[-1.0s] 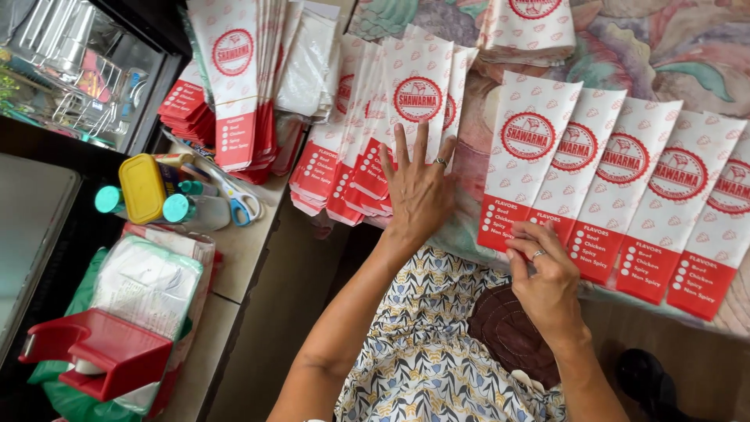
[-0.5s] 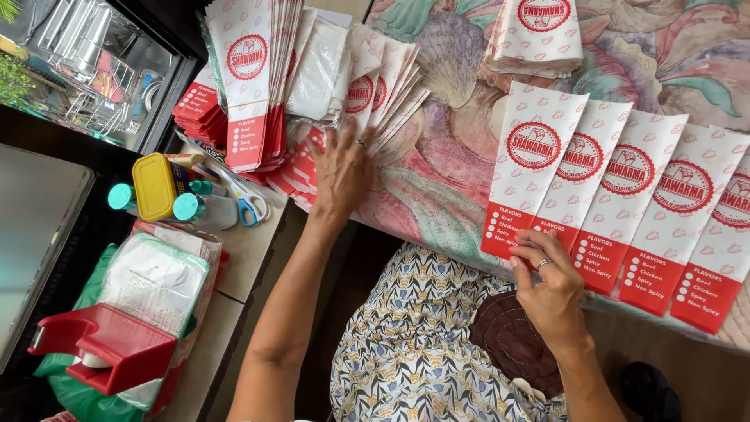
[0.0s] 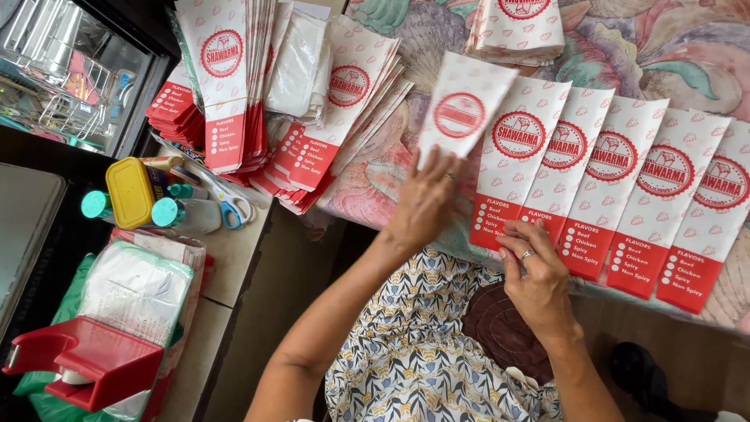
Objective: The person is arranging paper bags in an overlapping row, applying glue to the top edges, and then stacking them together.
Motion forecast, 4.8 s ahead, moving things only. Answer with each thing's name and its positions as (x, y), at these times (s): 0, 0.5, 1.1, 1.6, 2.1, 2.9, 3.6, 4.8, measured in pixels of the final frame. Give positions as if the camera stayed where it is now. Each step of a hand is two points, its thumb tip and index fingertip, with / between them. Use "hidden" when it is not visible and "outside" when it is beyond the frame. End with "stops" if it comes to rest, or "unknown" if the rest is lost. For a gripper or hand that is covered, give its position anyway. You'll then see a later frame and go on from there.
red and white shawarma paper bag: (455, 127) (478, 139) (473, 143) stops
red and white shawarma paper bag: (340, 103) (340, 103) (340, 103) (340, 103) (338, 104) (431, 131) (436, 130) (433, 140)
left hand: (459, 193)/(465, 161) (449, 202)/(454, 192) (440, 235)/(445, 224) (439, 223)/(443, 215) (321, 169)/(317, 150) (447, 204)/(426, 181) (408, 229)/(413, 209) (347, 176)/(303, 137)
right hand: (502, 248)/(498, 238) (505, 244)/(500, 232) (448, 242)/(452, 233) (456, 234)/(459, 231) (456, 239)/(456, 235) (459, 236)/(456, 228) (409, 229)/(413, 217) (420, 229)/(418, 224)

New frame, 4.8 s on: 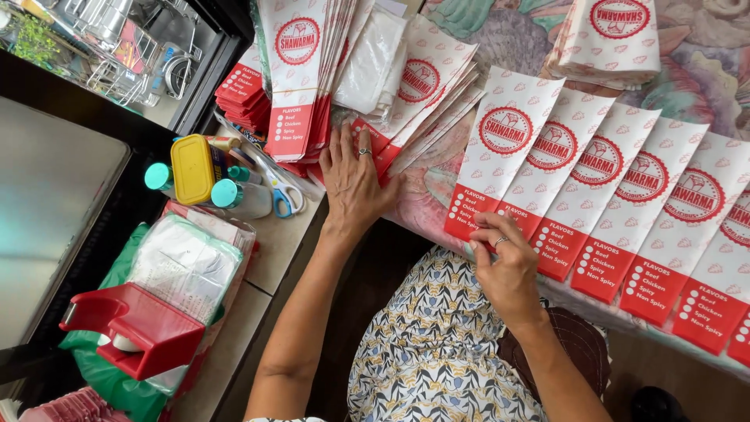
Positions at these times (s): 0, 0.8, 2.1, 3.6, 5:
red and white shawarma paper bag: (405, 98) (409, 94) (445, 123) (708, 69) hidden
red and white shawarma paper bag: hidden hidden hidden (420, 103) (464, 135)
left hand: (402, 178)/(364, 132) (393, 158)/(376, 128) (464, 216)/(453, 188) (415, 161)/(410, 119) (415, 219)/(422, 205)
right hand: (471, 241)/(471, 236) (471, 240)/(471, 236) (470, 237)/(468, 225) outside/(740, 124) (425, 224)/(429, 214)

